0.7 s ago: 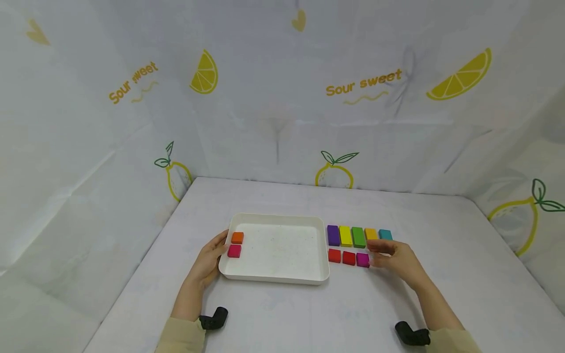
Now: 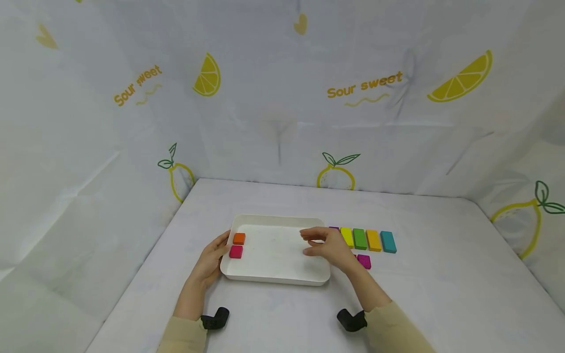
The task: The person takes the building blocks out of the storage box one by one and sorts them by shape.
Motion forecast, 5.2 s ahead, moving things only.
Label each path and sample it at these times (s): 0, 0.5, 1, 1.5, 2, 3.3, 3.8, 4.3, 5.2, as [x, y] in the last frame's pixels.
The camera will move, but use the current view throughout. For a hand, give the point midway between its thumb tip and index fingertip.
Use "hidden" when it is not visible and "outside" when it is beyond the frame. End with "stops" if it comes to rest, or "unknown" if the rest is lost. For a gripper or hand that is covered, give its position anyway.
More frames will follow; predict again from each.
pink square block: [236, 252] [236, 252] [236, 252] [236, 252] [235, 252] [257, 239] [291, 227] [337, 228] [380, 252]
right hand: [309, 243] [263, 246] [248, 248] [246, 250] [243, 252] [265, 239] [300, 226] [347, 227] [389, 249]

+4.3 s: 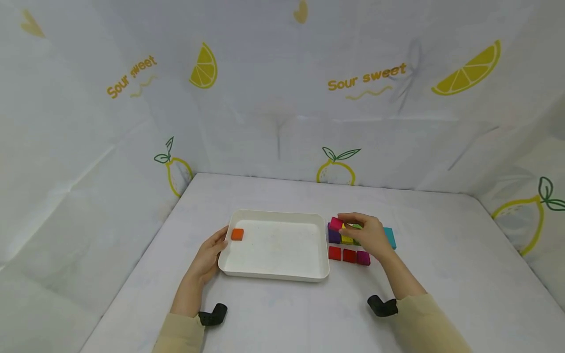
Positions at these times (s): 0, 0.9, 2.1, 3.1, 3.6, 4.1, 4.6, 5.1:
pink square block: [336, 225] [380, 248] [378, 260] stops
right hand: [346, 223] [389, 245] [386, 257] [372, 245] [319, 237] [279, 237] [259, 233] [254, 232]

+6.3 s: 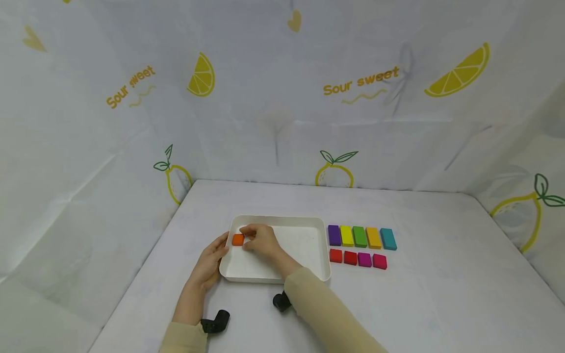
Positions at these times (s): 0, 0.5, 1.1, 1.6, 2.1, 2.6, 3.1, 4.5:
orange square block: [237, 239] [238, 240] [238, 240] [246, 234] [275, 223] [295, 219] [331, 220] [399, 260]
right hand: [247, 240] [245, 240] [246, 239] [254, 232] [283, 223] [305, 219] [341, 219] [409, 257]

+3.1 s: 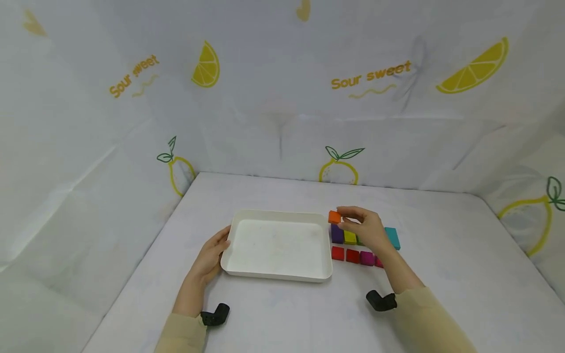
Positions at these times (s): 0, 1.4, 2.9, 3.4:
orange square block: [335, 218] [402, 260] [397, 263] [397, 263]
right hand: [345, 216] [412, 257] [406, 263] [406, 263]

